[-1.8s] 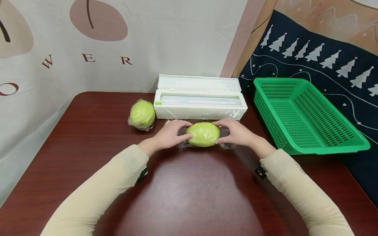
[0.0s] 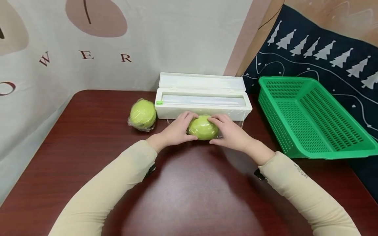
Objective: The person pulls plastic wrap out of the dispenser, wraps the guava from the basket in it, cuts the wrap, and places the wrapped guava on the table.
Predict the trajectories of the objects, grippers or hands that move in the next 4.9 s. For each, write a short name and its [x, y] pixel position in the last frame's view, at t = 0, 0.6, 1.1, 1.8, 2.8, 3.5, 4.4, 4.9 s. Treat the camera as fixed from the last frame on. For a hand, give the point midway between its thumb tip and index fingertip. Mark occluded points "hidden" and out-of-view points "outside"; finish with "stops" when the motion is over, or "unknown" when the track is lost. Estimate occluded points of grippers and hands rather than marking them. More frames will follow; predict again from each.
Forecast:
left hand: [193, 128] [192, 124] [190, 121] [189, 120] [189, 115] [188, 118] [179, 116] [186, 123]
right hand: [204, 129] [206, 126] [207, 124] [206, 123] [208, 120] [207, 121] [204, 125] [205, 126]

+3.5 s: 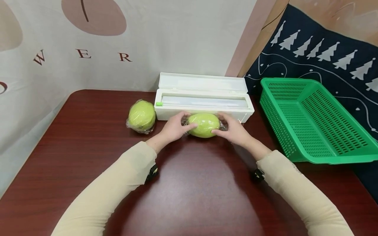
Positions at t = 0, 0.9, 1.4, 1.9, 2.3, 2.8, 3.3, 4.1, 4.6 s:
oval green guava: [204, 125] [205, 129] [206, 133] [199, 133] stops
clear plastic wrap sheet: [204, 124] [202, 130] [204, 135] [186, 136] stops
left hand: [188, 120] [179, 118] [186, 125] [161, 101] [156, 100] stops
right hand: [208, 123] [205, 127] [206, 128] [189, 106] [170, 102] [157, 102] [155, 104] [156, 106] [157, 106]

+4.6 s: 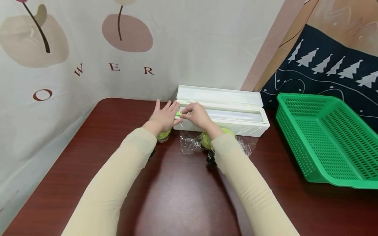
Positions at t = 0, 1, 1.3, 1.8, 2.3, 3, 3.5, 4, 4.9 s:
small green cutter slider: [179, 114] [181, 114] [188, 115] [191, 116] [193, 115] [202, 116] [208, 117] [219, 118] [230, 118]
right hand: [175, 115] [178, 116] [184, 116] [187, 116] [189, 116] [197, 117] [205, 118] [216, 119] [230, 119]

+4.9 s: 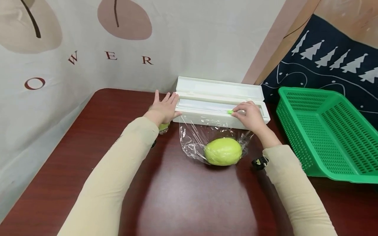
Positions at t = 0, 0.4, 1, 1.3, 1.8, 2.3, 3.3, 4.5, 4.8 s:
oval green guava: [223, 151] [223, 151] [223, 151] [223, 151] [223, 151] [223, 151] [223, 151] [221, 144] [219, 141]
small green cutter slider: [230, 112] [245, 114] [249, 114] [251, 114] [261, 116] [267, 116] stops
right hand: [229, 113] [242, 114] [248, 115] [251, 115] [259, 115] [263, 115] [245, 142] [224, 143] [221, 144]

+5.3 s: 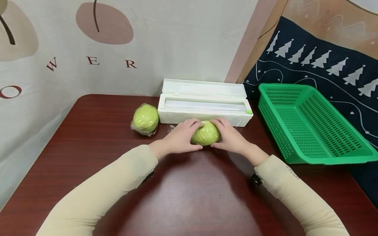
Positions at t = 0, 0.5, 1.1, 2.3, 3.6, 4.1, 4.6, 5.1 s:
left hand: [198, 134] [194, 128] [184, 115] [189, 125] [194, 124] [192, 126] [200, 128] [200, 127]
right hand: [205, 133] [206, 129] [207, 128] [228, 114] [224, 115] [203, 129] [203, 129] unknown

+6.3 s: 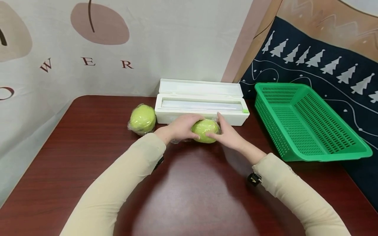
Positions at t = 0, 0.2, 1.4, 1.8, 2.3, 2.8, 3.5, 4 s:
oval green guava: [205, 130] [203, 130] [205, 131] [203, 132] [203, 135] [203, 138] [202, 141] [202, 145]
clear plastic wrap sheet: [205, 130] [203, 130] [197, 131] [200, 131] [201, 134] [202, 137] [202, 140] [202, 145]
left hand: [198, 129] [198, 130] [177, 149] [185, 130] [193, 134] [195, 137] [193, 138] [190, 139]
right hand: [205, 124] [201, 131] [201, 132] [200, 134] [199, 137] [200, 136] [199, 140] [202, 141]

